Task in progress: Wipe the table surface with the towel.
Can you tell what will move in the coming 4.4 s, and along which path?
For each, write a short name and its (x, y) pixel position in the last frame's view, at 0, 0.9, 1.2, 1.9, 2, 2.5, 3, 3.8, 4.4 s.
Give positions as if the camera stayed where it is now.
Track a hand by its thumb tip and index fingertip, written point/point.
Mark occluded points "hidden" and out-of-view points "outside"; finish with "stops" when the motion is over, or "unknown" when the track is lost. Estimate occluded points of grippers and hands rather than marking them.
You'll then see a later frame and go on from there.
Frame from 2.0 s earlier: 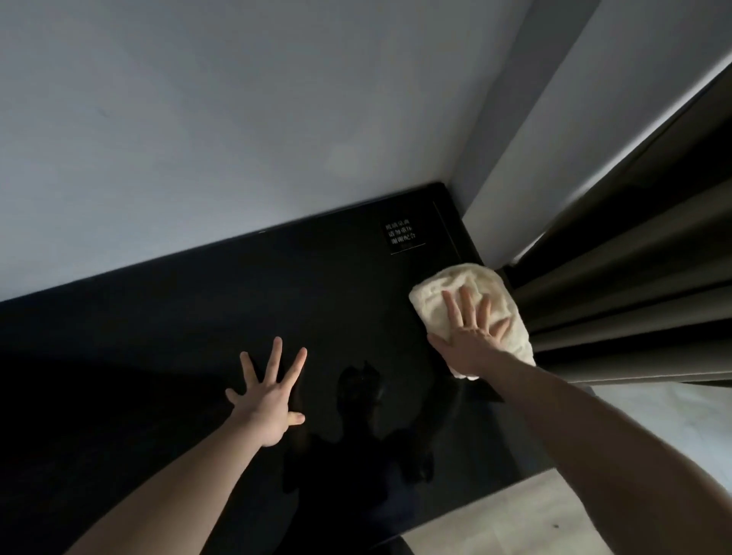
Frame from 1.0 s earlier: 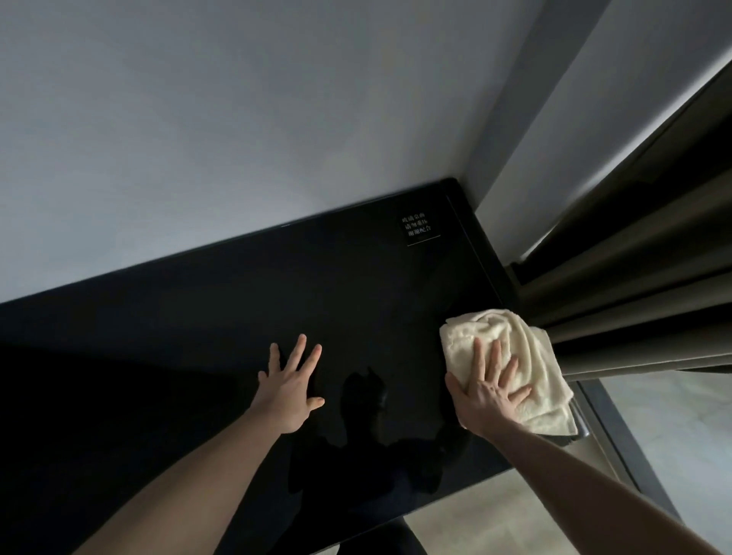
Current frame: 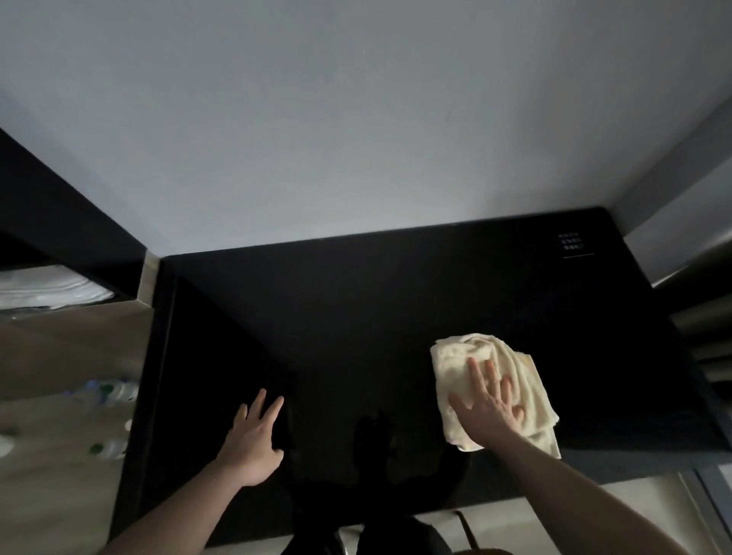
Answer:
cream towel: (493, 391) (304, 389) (199, 420) (255, 437) (219, 453) (209, 459) (246, 460) (308, 464) (479, 449)
left hand: (281, 446)/(280, 393) (139, 478)/(131, 418) (112, 498)/(130, 424) (112, 496)/(129, 428) (114, 493)/(128, 421) (176, 514)/(210, 452) (213, 519)/(247, 457) (184, 496)/(212, 436) (319, 453)/(347, 408)
right hand: (450, 393)/(474, 359) (260, 395)/(291, 360) (157, 460)/(178, 396) (210, 454)/(247, 404) (180, 490)/(206, 422) (284, 533)/(322, 487) (275, 542)/(315, 486) (249, 461)/(313, 449) (429, 440)/(483, 438)

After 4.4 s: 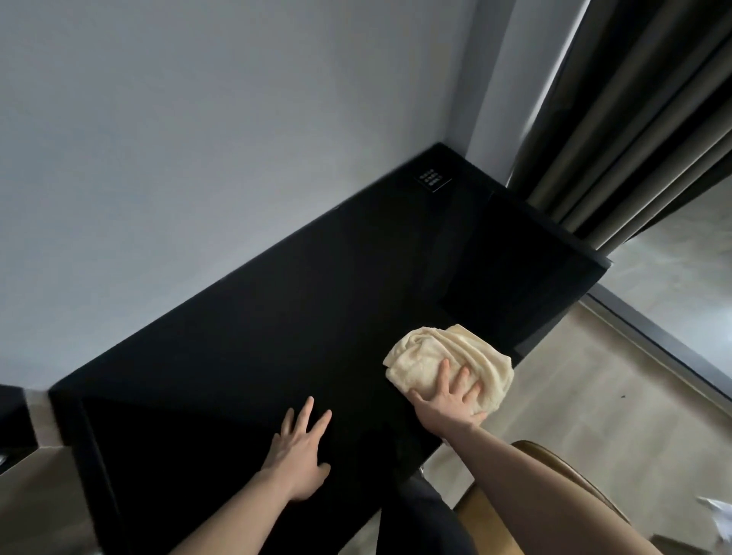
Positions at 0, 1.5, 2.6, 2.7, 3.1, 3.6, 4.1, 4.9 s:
cream towel: (450, 368) (571, 244) (460, 189) (456, 180) (474, 188) (513, 233) (424, 347) (435, 333)
left hand: (325, 461)/(328, 407) (426, 349)/(413, 298) (384, 309)/(362, 259) (383, 311)/(361, 260) (383, 314)/(359, 259) (385, 322)/(366, 285) (306, 433)/(298, 384) (257, 493)/(241, 444)
right hand: (409, 388)/(448, 359) (548, 255)/(571, 241) (437, 210)/(442, 189) (432, 198)/(440, 178) (463, 211)/(467, 191) (481, 251)/(499, 231) (388, 381)/(405, 345) (392, 355)/(418, 327)

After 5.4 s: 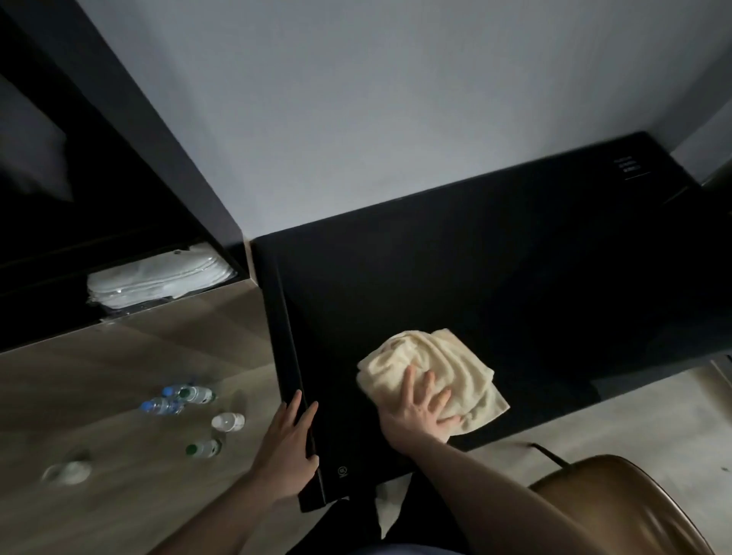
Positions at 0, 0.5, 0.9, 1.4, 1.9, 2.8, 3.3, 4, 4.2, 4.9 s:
cream towel: (431, 382) (352, 418) (354, 413) (351, 383) (354, 366) (549, 290) (667, 257) (711, 221) (715, 229) (704, 247)
left hand: (318, 452)/(315, 397) (324, 460)/(324, 398) (375, 447)/(342, 389) (369, 411)/(339, 359) (371, 386)/(344, 364) (573, 309)/(539, 288) (679, 276)/(668, 243) outside/(716, 206) outside/(710, 218) (597, 251)/(580, 209)
right hand: (378, 400)/(411, 367) (364, 433)/(372, 392) (467, 430)/(478, 387) (476, 431)/(482, 381) (515, 374)/(525, 337) (676, 301)/(691, 282) outside outside outside (662, 240)/(691, 223)

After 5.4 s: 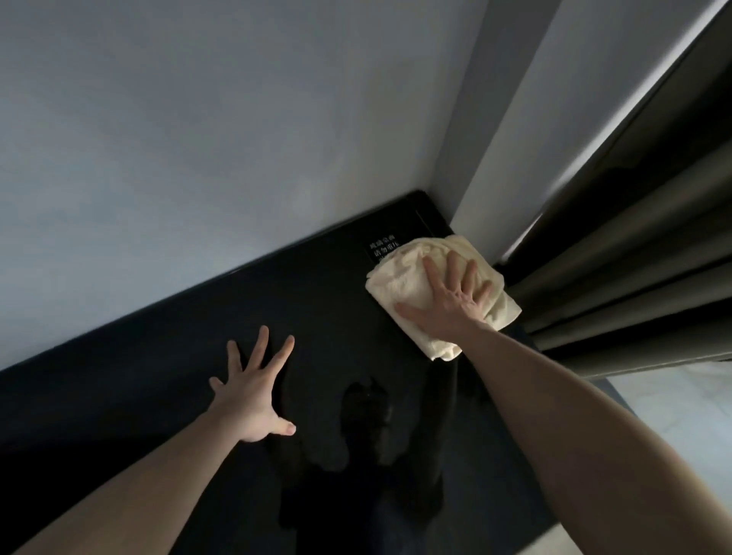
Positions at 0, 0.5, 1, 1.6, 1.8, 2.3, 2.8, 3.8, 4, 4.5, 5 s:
cream towel: (440, 291) (504, 358) (384, 357) (262, 473) (182, 533) outside outside outside outside outside outside
left hand: (294, 432)/(291, 337) (293, 429)/(288, 336) (131, 538)/(104, 470) outside outside outside outside outside outside outside outside
right hand: (396, 302)/(426, 256) (463, 358)/(504, 325) (324, 362)/(366, 322) (190, 481)/(255, 427) (106, 541)/(183, 477) outside/(137, 510) outside/(20, 551) outside outside outside outside

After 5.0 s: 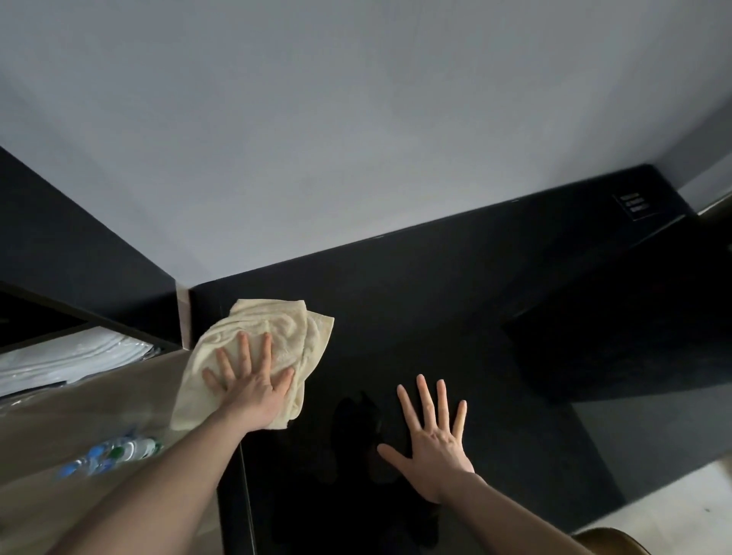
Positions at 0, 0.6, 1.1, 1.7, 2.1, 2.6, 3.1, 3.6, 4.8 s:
cream towel: (254, 362) (312, 322) (471, 256) (607, 212) (646, 204) (626, 235) (488, 250) (302, 317) (244, 338)
left hand: (293, 368)/(268, 336) (354, 332)/(326, 299) (507, 271)/(479, 241) (643, 231)/(626, 199) (679, 221)/(667, 201) (654, 253)/(648, 233) (515, 266)/(505, 240) (338, 322)/(319, 295) (282, 343)/(261, 310)
right hand: (381, 444)/(405, 386) (485, 364)/(497, 329) (633, 314)/(644, 292) (672, 303)/(673, 285) (672, 305)/(675, 282) (679, 300)/(677, 285) (568, 327)/(566, 297) (436, 377)/(471, 332) (434, 374)/(474, 339)

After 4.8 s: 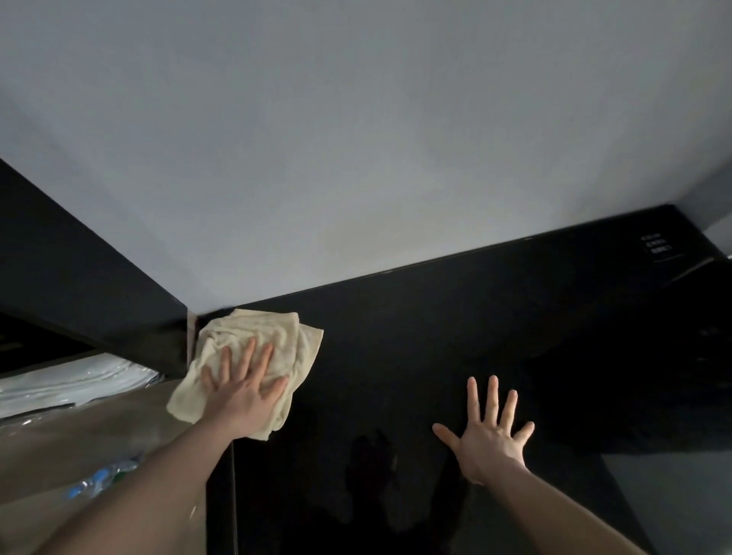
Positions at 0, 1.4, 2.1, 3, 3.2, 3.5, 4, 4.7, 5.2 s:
cream towel: (246, 368) (536, 338) (710, 293) outside (730, 345) outside (719, 355) (375, 424) (477, 382)
left hand: (283, 375)/(265, 340) (577, 377)/(564, 324) outside outside (673, 296)/(672, 282) (549, 361)/(532, 294) (545, 373)/(524, 318) (279, 543)/(230, 460) (272, 539)/(232, 437)
right hand: (437, 417)/(480, 381) (695, 400)/(710, 376) (730, 411)/outside outside (696, 336)/(722, 314) (713, 319)/outside (676, 338)/(705, 336) (333, 443)/(365, 388) (440, 388)/(475, 356)

